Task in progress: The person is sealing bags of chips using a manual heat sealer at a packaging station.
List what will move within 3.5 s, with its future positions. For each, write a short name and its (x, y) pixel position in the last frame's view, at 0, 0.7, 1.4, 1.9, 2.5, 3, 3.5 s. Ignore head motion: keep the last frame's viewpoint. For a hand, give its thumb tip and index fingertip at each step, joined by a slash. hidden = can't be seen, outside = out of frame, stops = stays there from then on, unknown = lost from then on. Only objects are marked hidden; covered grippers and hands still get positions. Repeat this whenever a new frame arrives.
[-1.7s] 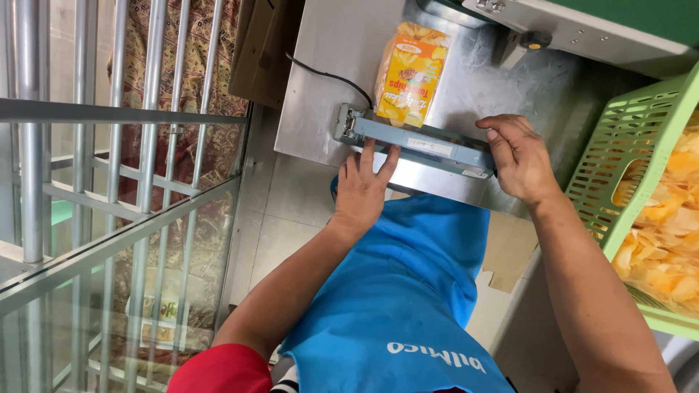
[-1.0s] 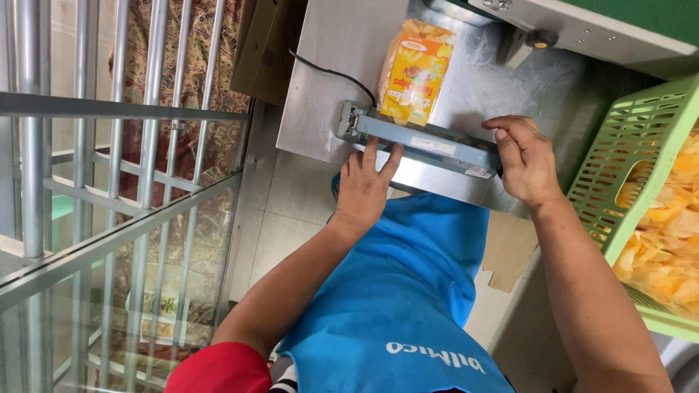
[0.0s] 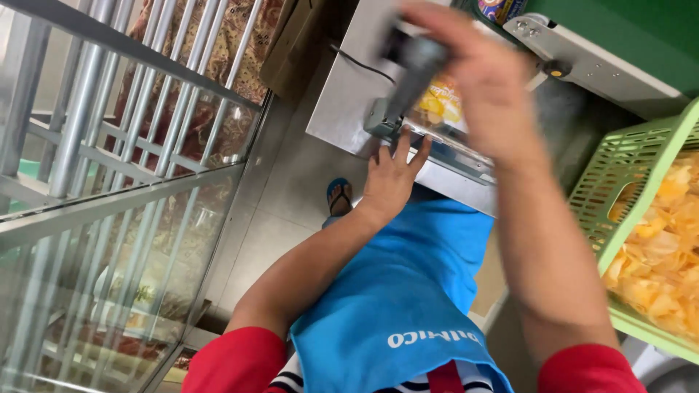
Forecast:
blue heat sealer lever arm: (413, 79) (327, 77) stops
yellow bag of taro chips: (440, 100) (448, 79) (447, 84) stops
left hand: (394, 168)/(424, 142) (406, 186)/(424, 146) (474, 83)/(437, 41) (475, 87)/(449, 61) (472, 86)/(432, 45) stops
right hand: (453, 76)/(427, 20) (430, 132)/(429, 119) (446, 145)/(445, 139) (452, 144)/(445, 139) (451, 141)/(445, 138) (418, 136)/(425, 128) (425, 132)/(423, 122)

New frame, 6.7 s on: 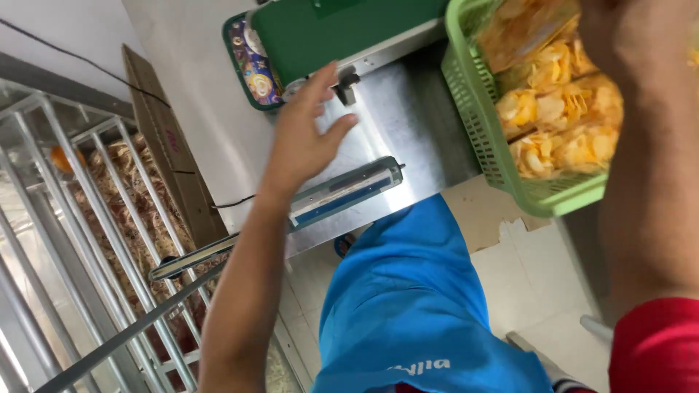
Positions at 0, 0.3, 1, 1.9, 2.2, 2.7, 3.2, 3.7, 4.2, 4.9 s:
yellow bag of taro chips: hidden outside outside outside outside outside (327, 1) (329, 15) (343, 44) (332, 27)
left hand: (357, 115)/(336, 61) (403, 51)/outside (362, 30)/outside (331, 30)/outside (324, 17)/outside outside (326, 8)/(315, 4) (342, 38)/(330, 41) (348, 38)/(335, 38) (332, 9)/(328, 6)

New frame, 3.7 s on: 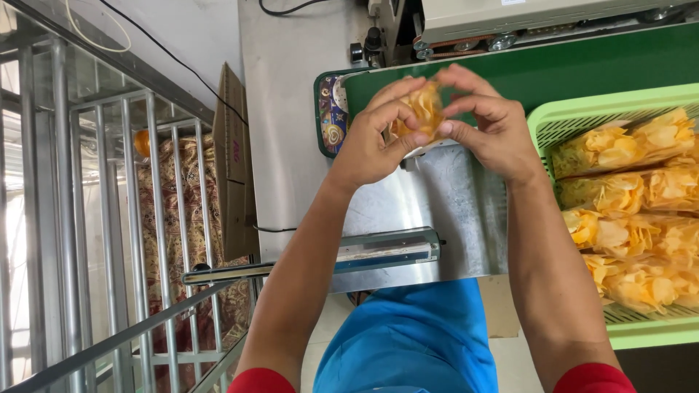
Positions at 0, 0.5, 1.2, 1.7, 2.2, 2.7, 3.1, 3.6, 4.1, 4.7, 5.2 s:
yellow bag of taro chips: (419, 112) (424, 136) (419, 123) (422, 125) (421, 127) (417, 128) (416, 132) (415, 145) (398, 244) (393, 259) (388, 237)
left hand: (426, 135)/(414, 134) (431, 135)/(418, 130) (425, 110)/(422, 107) (418, 101)/(411, 98) (417, 101)/(418, 100) (412, 105)/(414, 99) (408, 108)/(411, 98) (407, 130)/(409, 123) (395, 216)/(396, 214) (389, 225)/(392, 220) (376, 205)/(383, 206)
right hand: (440, 130)/(441, 120) (431, 130)/(440, 117) (429, 117)/(433, 107) (432, 103)/(456, 60) (443, 99)/(441, 92) (438, 103)/(439, 96) (439, 107)/(438, 101) (441, 129)/(438, 119) (424, 220)/(418, 221) (416, 230)/(411, 230) (412, 205)/(408, 203)

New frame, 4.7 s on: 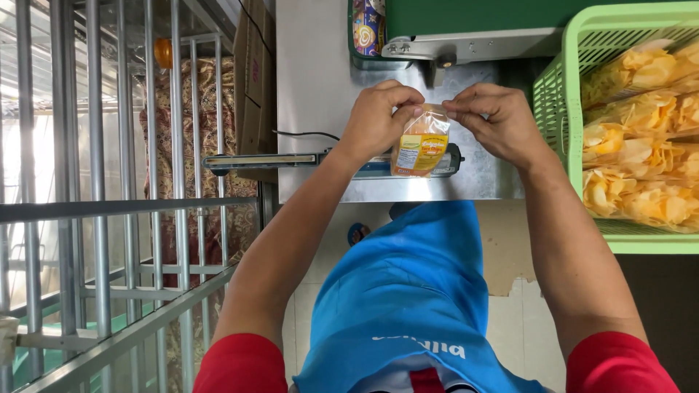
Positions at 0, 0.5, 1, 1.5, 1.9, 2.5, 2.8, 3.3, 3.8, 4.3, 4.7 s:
blue heat sealer lever arm: (270, 162) (270, 162) (270, 162) (270, 162) (270, 162) (270, 162) (270, 162) (251, 161) (392, 155) stops
yellow bag of taro chips: (421, 144) (417, 126) (376, 103) (365, 116) stops
left hand: (421, 108)/(424, 102) (409, 89)/(416, 91) (366, 138)/(368, 131) (358, 160)/(358, 160) (358, 170)/(358, 167) (362, 188)/(367, 165) (364, 190)/(370, 168) (360, 195)/(367, 192) (364, 194)/(372, 166) stops
right hand: (449, 112)/(443, 111) (446, 91)/(442, 90) (392, 144)/(387, 141) (379, 163)/(373, 161) (377, 166)/(373, 163) (382, 171)/(379, 169) (372, 165)/(368, 163) (282, 172)/(269, 151) (446, 128)/(441, 141) (433, 139)/(441, 146) (428, 138)/(429, 140)

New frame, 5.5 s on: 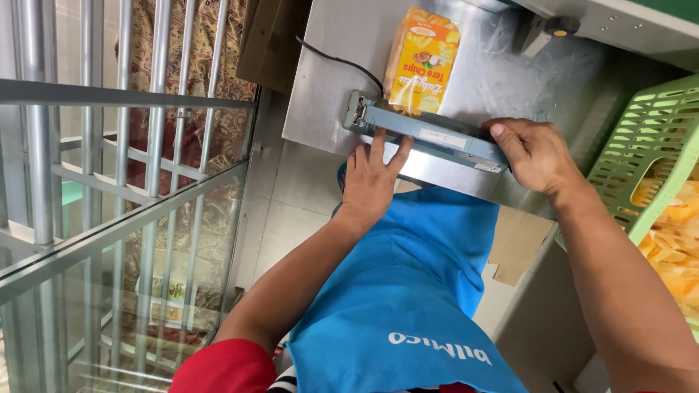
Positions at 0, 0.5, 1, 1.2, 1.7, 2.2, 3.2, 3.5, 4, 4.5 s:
blue heat sealer lever arm: (431, 133) (433, 133) (434, 133) (433, 134) (435, 135) (445, 134) (276, 83) stops
left hand: (382, 163)/(407, 136) (386, 167)/(407, 136) (385, 166)/(406, 137) (385, 166)/(407, 137) (385, 163)/(411, 136) (385, 159)/(408, 135) (380, 168)/(398, 143) (410, 92)/(400, 52) (446, 69)/(396, 14) (445, 70)/(396, 21)
right hand: (496, 126)/(485, 129) (500, 126)/(486, 132) (503, 126)/(487, 134) (505, 126)/(488, 135) (505, 121)/(490, 128) (538, 119)/(533, 118) (402, 118)/(395, 108) (417, 143)/(423, 129) (432, 136)/(420, 126) (433, 134)/(423, 126)

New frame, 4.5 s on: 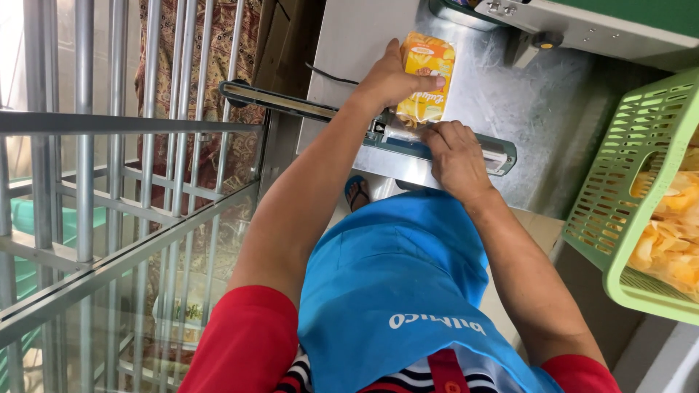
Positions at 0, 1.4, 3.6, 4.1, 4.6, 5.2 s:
yellow bag of taro chips: (426, 79) (450, 70) hidden hidden hidden hidden
yellow bag of taro chips: hidden hidden hidden hidden (687, 221) outside
left hand: (443, 83)/(395, 43) (468, 79)/(411, 5) unknown
right hand: (436, 142)/(426, 135) (417, 134)/(418, 129) (519, 231)/(521, 227) (493, 235)/(491, 228) (668, 227)/(684, 218) outside

